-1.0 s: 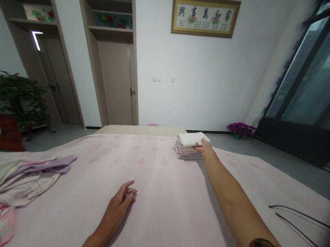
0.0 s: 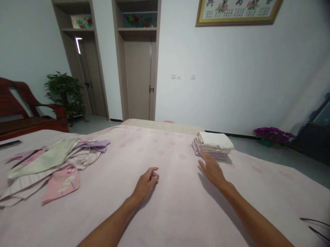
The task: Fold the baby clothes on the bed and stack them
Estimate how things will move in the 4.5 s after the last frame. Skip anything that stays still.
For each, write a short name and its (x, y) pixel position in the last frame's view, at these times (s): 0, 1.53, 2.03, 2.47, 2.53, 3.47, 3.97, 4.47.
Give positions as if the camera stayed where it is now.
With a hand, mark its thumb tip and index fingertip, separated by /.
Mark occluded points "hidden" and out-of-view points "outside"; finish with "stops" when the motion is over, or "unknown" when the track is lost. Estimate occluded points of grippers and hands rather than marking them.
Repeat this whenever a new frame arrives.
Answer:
pink baby shirt with cream sleeves: (46, 158) (86, 154) (120, 173) (128, 182) (129, 184) (150, 210) (136, 188) (134, 189)
left hand: (157, 176)/(159, 171) (121, 156)/(125, 155) (121, 184)/(124, 173) unknown
right hand: (201, 162)/(200, 154) (196, 187)/(193, 179) (196, 187)/(193, 179) (196, 187)/(193, 179) (196, 187)/(193, 179) (203, 186)/(197, 184) (200, 188)/(194, 182) (202, 204)/(199, 193)

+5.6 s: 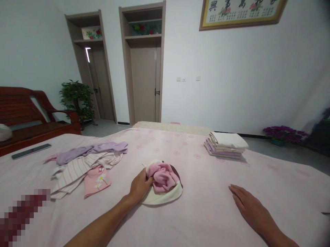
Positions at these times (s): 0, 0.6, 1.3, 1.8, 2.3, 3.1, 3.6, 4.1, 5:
pink baby shirt with cream sleeves: (163, 182) (163, 181) (163, 182) (163, 182) (163, 184) (162, 187) (161, 187) (158, 185) (199, 199)
right hand: (234, 197)/(229, 188) (233, 199)/(229, 187) (233, 197)/(229, 187) (234, 197)/(229, 187) (234, 197)/(229, 188) (229, 203)/(221, 193) (211, 207)/(204, 193) unknown

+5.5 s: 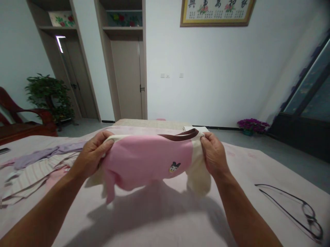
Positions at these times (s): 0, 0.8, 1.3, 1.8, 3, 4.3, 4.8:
pink baby shirt with cream sleeves: (151, 160) (163, 191) (161, 185) hidden (159, 188) (159, 183) (159, 183)
left hand: (114, 140)/(112, 144) (140, 158)/(138, 162) (135, 149)/(134, 150) (151, 167)/(153, 163) (152, 172)/(154, 166) (110, 158)/(109, 157) (101, 157)/(100, 160)
right hand: (201, 137)/(199, 137) (184, 156)/(184, 155) (182, 148)/(181, 149) unknown

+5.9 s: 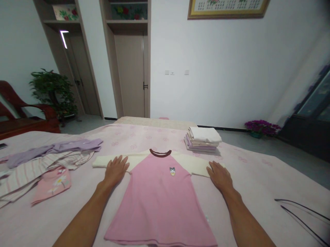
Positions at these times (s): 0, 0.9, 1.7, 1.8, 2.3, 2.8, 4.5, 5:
left hand: (127, 165)/(127, 159) (121, 198)/(118, 203) (155, 171)/(153, 162) (154, 169)/(151, 161) (152, 164)/(150, 157) (140, 156)/(138, 158) (97, 157)/(95, 158) (125, 165)/(129, 158)
right hand: (209, 169)/(211, 164) (191, 191)/(192, 182) (167, 171)/(169, 160) (170, 167)/(172, 159) (172, 158)/(176, 152) stops

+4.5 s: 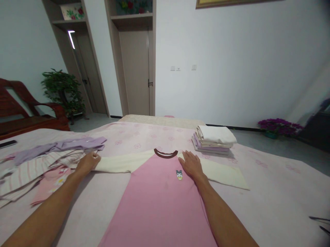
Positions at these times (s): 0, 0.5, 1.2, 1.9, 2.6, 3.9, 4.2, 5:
left hand: (99, 156)/(98, 157) (128, 166)/(132, 159) (138, 151)/(138, 151) (105, 160)/(98, 158) (97, 161)/(95, 158) (162, 159)/(156, 151) (160, 158)/(154, 149) (159, 158)/(152, 150)
right hand: (180, 158)/(183, 152) (180, 158)/(183, 152) (181, 158)/(183, 152) (181, 159)/(183, 152) (180, 159)/(183, 153) (178, 160)/(180, 153) (184, 159)/(187, 153) (214, 163)/(219, 157)

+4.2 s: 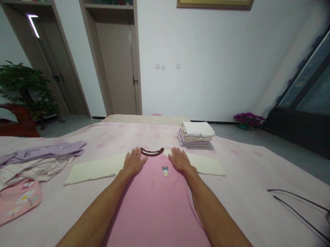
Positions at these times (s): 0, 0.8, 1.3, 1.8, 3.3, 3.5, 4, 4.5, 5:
left hand: (146, 157)/(141, 148) (146, 157)/(139, 149) (143, 156)/(138, 150) (144, 170)/(140, 161) unknown
right hand: (169, 155)/(172, 149) (196, 155)/(201, 150) (172, 170)/(179, 161) (175, 170)/(181, 161) unknown

